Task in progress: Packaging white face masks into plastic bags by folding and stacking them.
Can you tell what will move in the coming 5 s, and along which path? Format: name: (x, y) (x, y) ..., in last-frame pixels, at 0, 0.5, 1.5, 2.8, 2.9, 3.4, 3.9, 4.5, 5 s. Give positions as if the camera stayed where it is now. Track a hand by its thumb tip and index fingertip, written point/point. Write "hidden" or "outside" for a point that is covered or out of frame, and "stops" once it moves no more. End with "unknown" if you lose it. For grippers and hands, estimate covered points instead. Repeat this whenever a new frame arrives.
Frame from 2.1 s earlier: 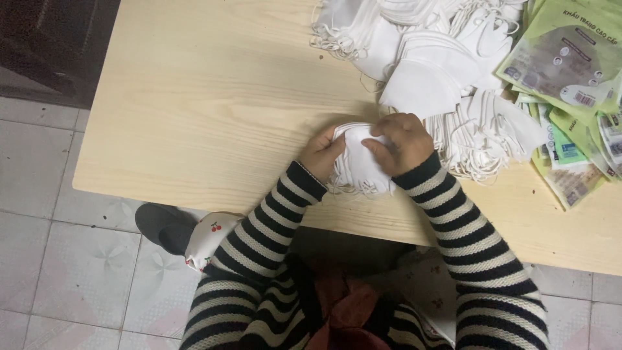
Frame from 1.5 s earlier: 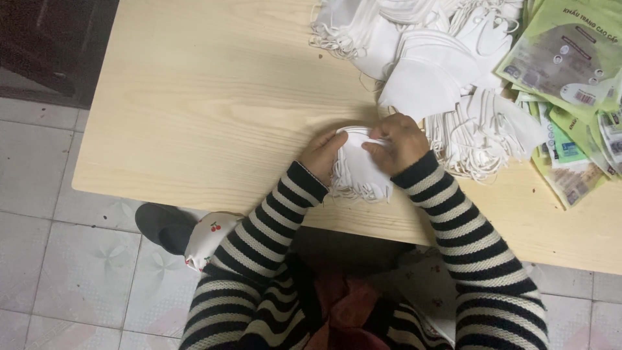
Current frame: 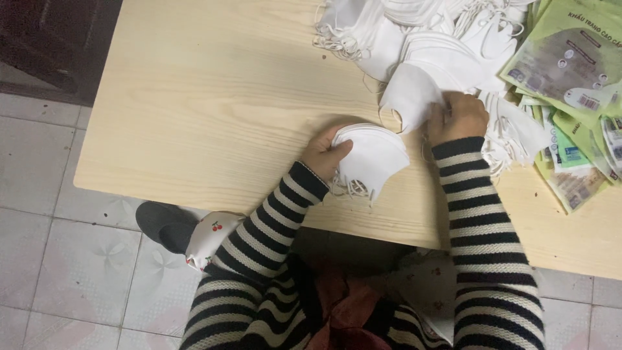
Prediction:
stack of white face masks: (369, 157) (355, 166) (369, 153) (357, 168) (361, 157) (388, 122) (428, 94) hidden hidden
stack of white face masks: hidden (425, 80) (417, 96) (361, 133) (337, 114) (330, 111) (352, 138) (366, 144) (366, 144)
white face mask: (413, 95) (398, 123) hidden hidden hidden hidden hidden hidden hidden
left hand: (351, 141)/(352, 121) (347, 136)/(347, 122) (347, 142)/(365, 133) (330, 117)/(340, 111) (307, 110)/(319, 102) (299, 106)/(309, 99) (334, 124)/(341, 116) (334, 118)/(350, 120) (341, 126)/(352, 123)
right hand: (436, 105)/(445, 98) (424, 114)/(426, 111) (428, 116)/(460, 80) (392, 122)/(399, 112) (358, 145)/(376, 112) (387, 127)/(410, 98) (457, 93)/(461, 92) (386, 136)/(391, 139) (422, 98)/(441, 90)

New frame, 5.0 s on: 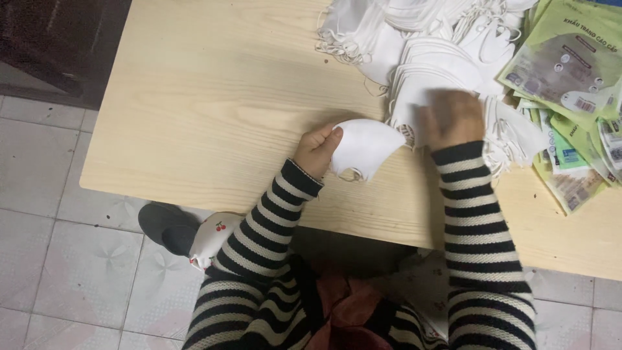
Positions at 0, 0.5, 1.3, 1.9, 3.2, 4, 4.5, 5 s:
stack of white face masks: (365, 146) (365, 146) (349, 140) (365, 150) (359, 149) stops
white face mask: (420, 99) (425, 104) (409, 133) (367, 147) hidden hidden hidden hidden
white face mask: hidden hidden hidden (428, 96) (423, 104) (419, 107) (366, 139) hidden
left hand: (341, 129)/(352, 125) (339, 128)/(350, 123) (333, 122)/(343, 118) (345, 126)/(353, 124) (341, 127)/(347, 130) (336, 127)/(343, 125) (330, 117)/(340, 119) (334, 123)/(343, 127)
right hand: (420, 102)/(439, 93) (436, 117)/(455, 97) (427, 114)/(436, 95) (383, 133)/(387, 119) (450, 105)/(459, 98) (440, 105)/(448, 99) (388, 134)/(391, 118) (414, 105)/(418, 94)

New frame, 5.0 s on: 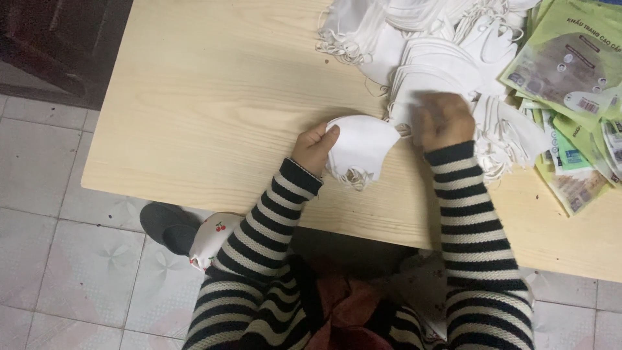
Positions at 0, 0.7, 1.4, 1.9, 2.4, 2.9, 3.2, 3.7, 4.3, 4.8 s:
stack of white face masks: (361, 147) (358, 146) (364, 154) (365, 152) (356, 147) (362, 150) (364, 150) (364, 151) (350, 154) (362, 150)
white face mask: (420, 97) (422, 108) (369, 154) hidden hidden hidden hidden hidden hidden hidden
white face mask: hidden hidden (429, 99) (426, 104) (434, 98) (368, 146) hidden hidden hidden hidden
white face mask: hidden hidden hidden hidden hidden (428, 92) (428, 92) (426, 98) (396, 130) (367, 146)
right hand: (418, 106)/(422, 94) (442, 105)/(448, 101) (374, 136)/(381, 133) (435, 118)/(458, 96) (453, 94)/(465, 94) (375, 138)/(384, 134) (413, 108)/(420, 107) (440, 116)/(462, 95) (418, 117)/(426, 112) (396, 119)/(401, 122)

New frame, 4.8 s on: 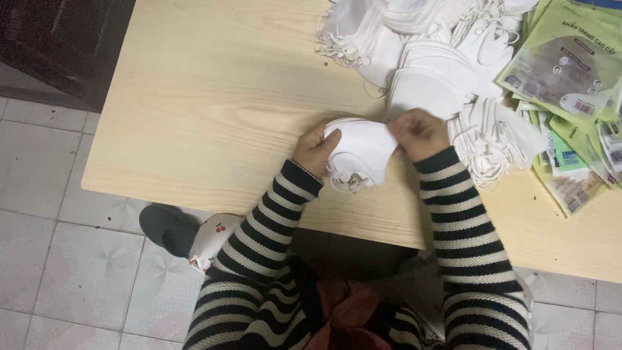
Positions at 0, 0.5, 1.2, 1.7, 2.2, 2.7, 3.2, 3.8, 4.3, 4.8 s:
stack of white face masks: (360, 152) (361, 154) (351, 158) (362, 151) (364, 153) (364, 155) (363, 154) (360, 153) (354, 157) (352, 169)
white face mask: (425, 93) (420, 100) (385, 132) (367, 144) hidden hidden hidden hidden hidden hidden
white face mask: hidden hidden (422, 93) (422, 93) (422, 93) (419, 99) (423, 99) (426, 99) (358, 153) hidden
left hand: (339, 126)/(345, 122) (342, 130)/(346, 127) (337, 124)/(344, 123) (334, 123)/(342, 123) (340, 129)/(346, 125) (341, 130)/(346, 127) (341, 129)/(346, 130) (339, 131)/(346, 123) (341, 137)/(338, 116) (341, 148)/(342, 128)
right hand: (394, 122)/(398, 124) (436, 116)/(459, 94) (407, 120)/(409, 119) (393, 129)/(396, 126) (436, 112)/(453, 92) (432, 118)/(459, 92) (457, 96)/(462, 94) (461, 92)/(463, 99) (379, 133)/(384, 132) (368, 174)/(369, 151)

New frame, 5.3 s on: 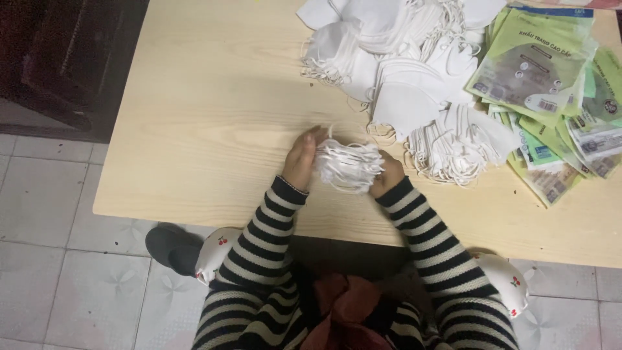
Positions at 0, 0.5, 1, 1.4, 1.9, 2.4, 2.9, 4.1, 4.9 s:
stack of white face masks: (348, 165) (355, 159) (327, 162) (346, 166) (338, 164) (333, 179) stops
left hand: (307, 135)/(322, 128) (337, 143)/(352, 128) (316, 152)/(317, 146) (343, 172)/(341, 150) (316, 133)/(308, 116) (320, 131)/(330, 135) (319, 133)/(327, 135) (315, 129)/(325, 129) (325, 138)/(341, 138)
right hand: (349, 169)/(355, 156) (346, 163)/(350, 143) (326, 159)/(328, 139) (358, 177)/(369, 124) (335, 168)/(342, 157) (354, 170)/(347, 160) (347, 176)/(345, 154) (349, 184)/(343, 166) (342, 187)/(340, 165)

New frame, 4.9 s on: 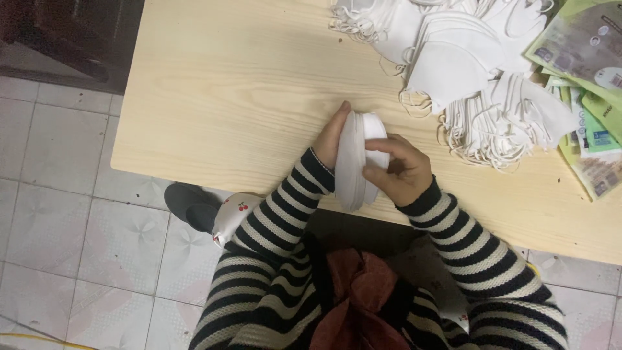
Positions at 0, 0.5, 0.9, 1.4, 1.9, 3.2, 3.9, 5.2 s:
stack of white face masks: (358, 157) (359, 157) (359, 157) (360, 156) (361, 157) (359, 154) (363, 153) (340, 145)
left hand: (350, 108)/(367, 109) (354, 99)/(359, 97) (346, 104)/(358, 104) (353, 105)/(360, 102) (354, 99)/(355, 95) (348, 100)/(348, 96) (354, 103)/(356, 97) (334, 102)/(375, 105)
right hand: (365, 168)/(366, 144) (382, 152)/(369, 137) (361, 169)/(364, 147) (381, 151)/(377, 125) (376, 158)/(370, 138) (359, 173)/(365, 140) (375, 160)/(383, 117) (361, 167)/(350, 166)

